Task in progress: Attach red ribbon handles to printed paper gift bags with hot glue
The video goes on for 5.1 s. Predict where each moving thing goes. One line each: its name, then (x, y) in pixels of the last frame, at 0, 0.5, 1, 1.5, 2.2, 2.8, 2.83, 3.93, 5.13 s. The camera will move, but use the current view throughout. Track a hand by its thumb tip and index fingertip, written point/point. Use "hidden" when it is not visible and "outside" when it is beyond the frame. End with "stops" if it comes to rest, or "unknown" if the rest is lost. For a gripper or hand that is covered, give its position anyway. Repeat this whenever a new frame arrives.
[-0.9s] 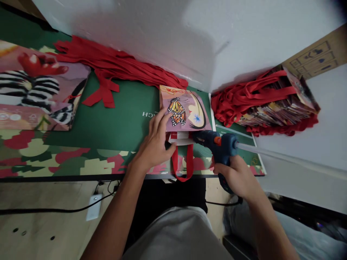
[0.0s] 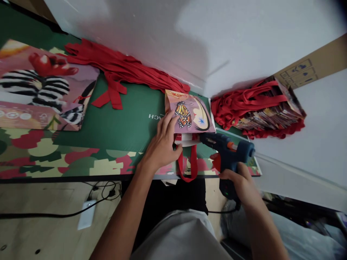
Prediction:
blue hot glue gun: (230, 155) (222, 153) (213, 149) (212, 148) (216, 149) (220, 150) (219, 150) (244, 162) (238, 149)
right hand: (221, 172)/(222, 169) (217, 171)/(217, 167) (212, 164)/(207, 156) (211, 164)/(211, 160) (214, 166)/(212, 162) (219, 168)/(216, 164) (218, 168)/(216, 164) (241, 180)/(234, 169) (239, 154)/(238, 164)

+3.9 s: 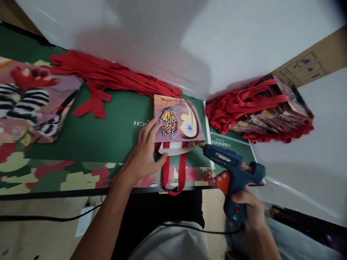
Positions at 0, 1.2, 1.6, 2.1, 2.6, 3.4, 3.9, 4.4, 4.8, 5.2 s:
blue hot glue gun: (237, 173) (235, 156) (233, 159) stops
left hand: (165, 151)/(165, 124) (169, 151)/(167, 125) (167, 143)/(167, 126) (166, 158)/(174, 150) (170, 157)/(172, 143) (167, 156)/(171, 145) (166, 155)/(171, 144) (168, 156)/(170, 146) (169, 156)/(169, 146) (169, 157)/(171, 143)
right hand: (234, 196)/(227, 181) (236, 161)/(236, 173) (190, 165)/(186, 155) (172, 157)/(175, 143) (176, 156)/(171, 141) (176, 155)/(174, 142) (175, 155)/(171, 142) (175, 154)/(175, 142) stops

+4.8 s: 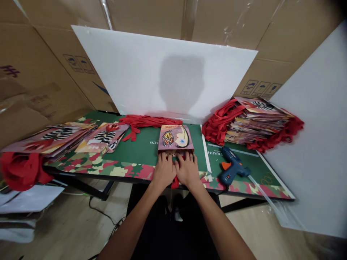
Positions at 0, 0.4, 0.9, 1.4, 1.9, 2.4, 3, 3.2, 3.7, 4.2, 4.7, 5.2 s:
left hand: (171, 163)/(172, 156) (172, 164)/(173, 154) (171, 164)/(173, 151) (168, 167)/(171, 148) (164, 162)/(170, 152) (174, 163)/(175, 154) (174, 164)/(176, 156) (175, 165)/(176, 156) (166, 162)/(171, 160) (171, 164)/(171, 150) (170, 163)/(171, 154) (171, 164)/(174, 154)
right hand: (176, 162)/(177, 153) (177, 161)/(175, 153) (176, 162)/(175, 153) (184, 162)/(180, 152) (190, 160)/(185, 155) (186, 163)/(180, 163) (184, 163)/(181, 158) (184, 163)/(181, 159) (189, 160)/(185, 158) (183, 159)/(179, 152) (176, 160)/(175, 152) (175, 161)/(172, 154)

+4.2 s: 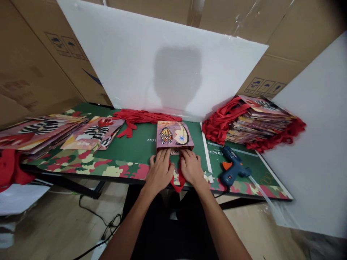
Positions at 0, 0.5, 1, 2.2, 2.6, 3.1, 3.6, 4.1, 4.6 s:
left hand: (170, 163)/(171, 148) (170, 162)/(171, 153) (171, 163)/(174, 152) (169, 161)/(166, 153) (169, 162)/(166, 154) (160, 158)/(161, 160) (160, 148)/(161, 136) (169, 159)/(161, 135) (175, 164)/(160, 134)
right hand: (183, 157)/(179, 150) (176, 159)/(175, 150) (175, 160)/(172, 153) (178, 157)/(182, 151) (178, 157)/(182, 151) (197, 154)/(193, 151) (189, 157)/(187, 156) stops

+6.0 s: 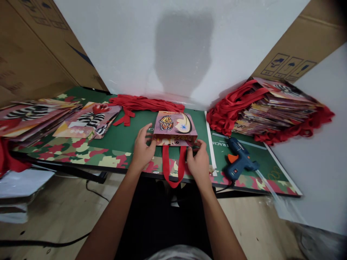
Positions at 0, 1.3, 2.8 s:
pink butterfly gift bag with red handle: (175, 127) (179, 157) (171, 182)
right hand: (191, 148)/(195, 140) (204, 151)/(214, 129) (228, 162)/(224, 159)

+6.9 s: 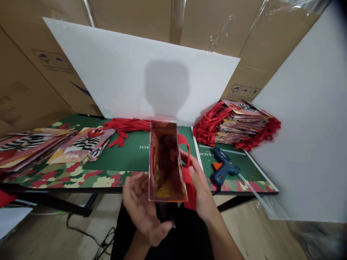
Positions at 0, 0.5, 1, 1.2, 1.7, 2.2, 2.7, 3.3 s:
pink butterfly gift bag with red handle: hidden (165, 176) (168, 165) (165, 159) (164, 154) (165, 152) (165, 153) (165, 156)
left hand: (165, 216)/(128, 177) (151, 187)/(136, 176) (168, 194)/(163, 184) (165, 195)/(167, 192) (158, 161)/(159, 149) (158, 158)/(157, 146) (158, 160)/(155, 147) (157, 166)/(155, 154)

